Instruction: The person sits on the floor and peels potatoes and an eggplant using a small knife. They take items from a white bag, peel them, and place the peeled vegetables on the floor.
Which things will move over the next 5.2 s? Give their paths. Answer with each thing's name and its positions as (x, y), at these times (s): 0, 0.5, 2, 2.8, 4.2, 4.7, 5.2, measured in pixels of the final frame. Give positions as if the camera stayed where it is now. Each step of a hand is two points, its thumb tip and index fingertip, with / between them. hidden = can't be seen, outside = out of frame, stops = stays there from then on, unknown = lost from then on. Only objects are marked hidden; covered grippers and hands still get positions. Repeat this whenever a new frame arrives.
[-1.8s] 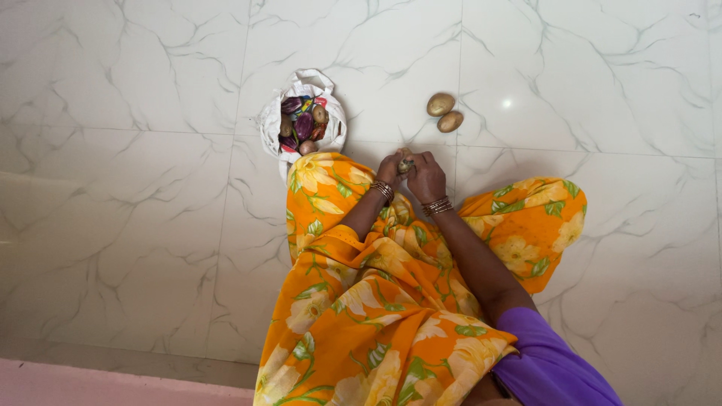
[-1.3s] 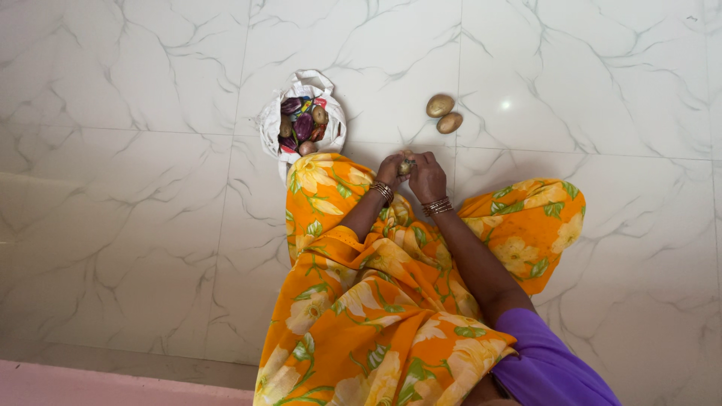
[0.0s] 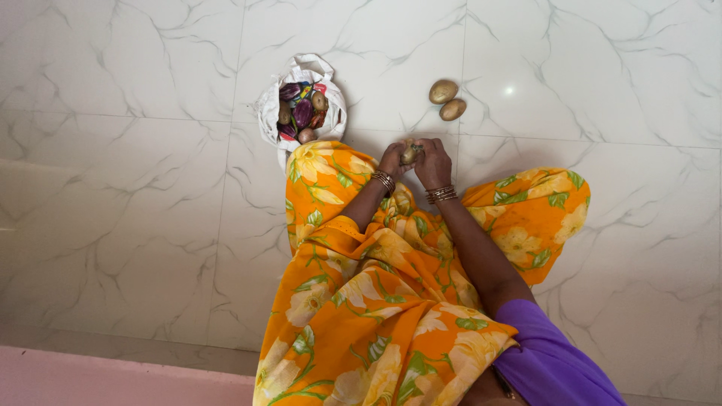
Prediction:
left hand: (404, 140)/(410, 140) (397, 136)/(407, 141) (396, 142)/(409, 145) (400, 142)/(414, 146) (397, 143)/(411, 149) (402, 145)/(414, 150) (404, 149)/(417, 153)
right hand: (422, 151)/(419, 144) (408, 159)/(407, 150) (413, 152)/(409, 146) (418, 155)/(412, 150) (415, 160)/(408, 153) (417, 154)/(414, 150) (421, 152)/(417, 149)

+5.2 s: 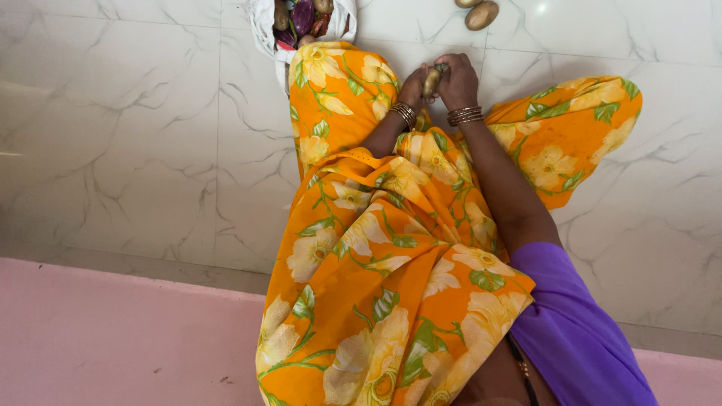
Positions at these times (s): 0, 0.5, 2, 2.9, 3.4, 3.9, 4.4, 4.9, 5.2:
small brown potato: (431, 81) (427, 81) (425, 76) (419, 72) (422, 69) (425, 70) (425, 78) stops
small knife: (440, 69) (434, 70) (430, 74) (424, 80) (430, 75) (435, 72) (430, 72) (436, 67) (437, 67)
left hand: (424, 62)/(438, 68) (419, 58)/(432, 64) (415, 60)/(428, 60) (411, 59)/(420, 61) (411, 62)/(423, 61) (418, 62)/(424, 59) (419, 59)/(426, 58) (421, 56)/(429, 63) (422, 56)/(434, 71)
right hand: (445, 67)/(441, 64) (439, 72)/(436, 65) (437, 74)/(433, 67) (430, 80)/(425, 76) (439, 75)/(434, 68) (442, 71)/(435, 63) (438, 72)/(431, 65) (441, 66)/(435, 61) (441, 65)/(437, 60)

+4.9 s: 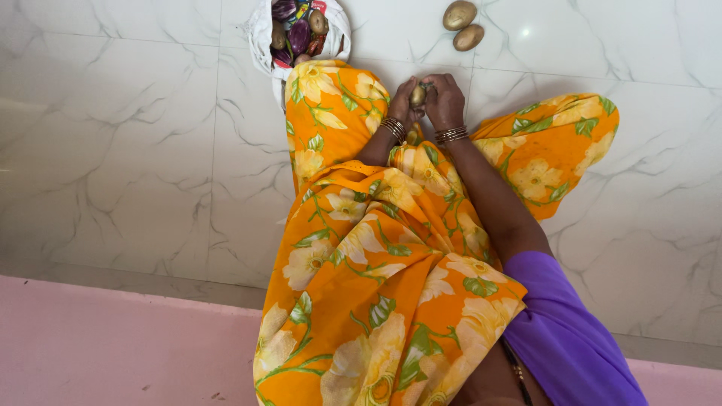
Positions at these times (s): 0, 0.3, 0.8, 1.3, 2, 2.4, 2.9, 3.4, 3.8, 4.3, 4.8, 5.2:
small knife: (426, 87) (427, 87) (425, 90) (420, 93) (413, 99) (420, 93) (420, 97) (421, 91) (425, 89) (419, 92) stops
left hand: (412, 76)/(420, 83) (414, 77)/(425, 91) (410, 76)/(422, 89) (400, 78)/(415, 87) (391, 80)/(407, 82) (394, 81)/(407, 82) (396, 80)/(412, 88) (402, 78)/(417, 89) (405, 76)/(415, 86) (398, 77)/(409, 84) (391, 78)/(405, 80) (390, 78)/(404, 79)
right hand: (431, 87)/(426, 81) (432, 86)/(427, 80) (429, 89)/(425, 83) (427, 95)/(420, 87) (421, 98)/(418, 92) (428, 96)/(424, 87) (426, 97)/(421, 89) (429, 92)/(423, 86) (431, 89)/(426, 82) (424, 94)/(418, 87) stops

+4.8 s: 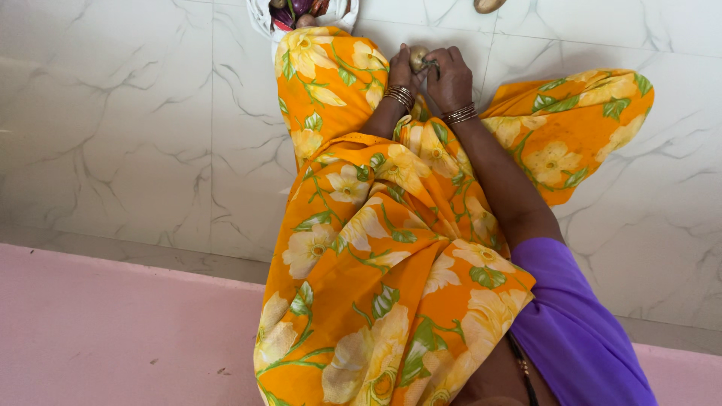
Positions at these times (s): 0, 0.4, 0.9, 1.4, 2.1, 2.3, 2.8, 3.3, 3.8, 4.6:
left hand: (402, 44)/(416, 46) (400, 44)/(416, 45) (409, 46)/(411, 47) (409, 39)/(419, 36) (412, 40)/(429, 45) (409, 39)/(422, 42) (417, 42)/(431, 55) (410, 41)/(424, 54) (414, 42)/(425, 51) (417, 43)/(430, 56)

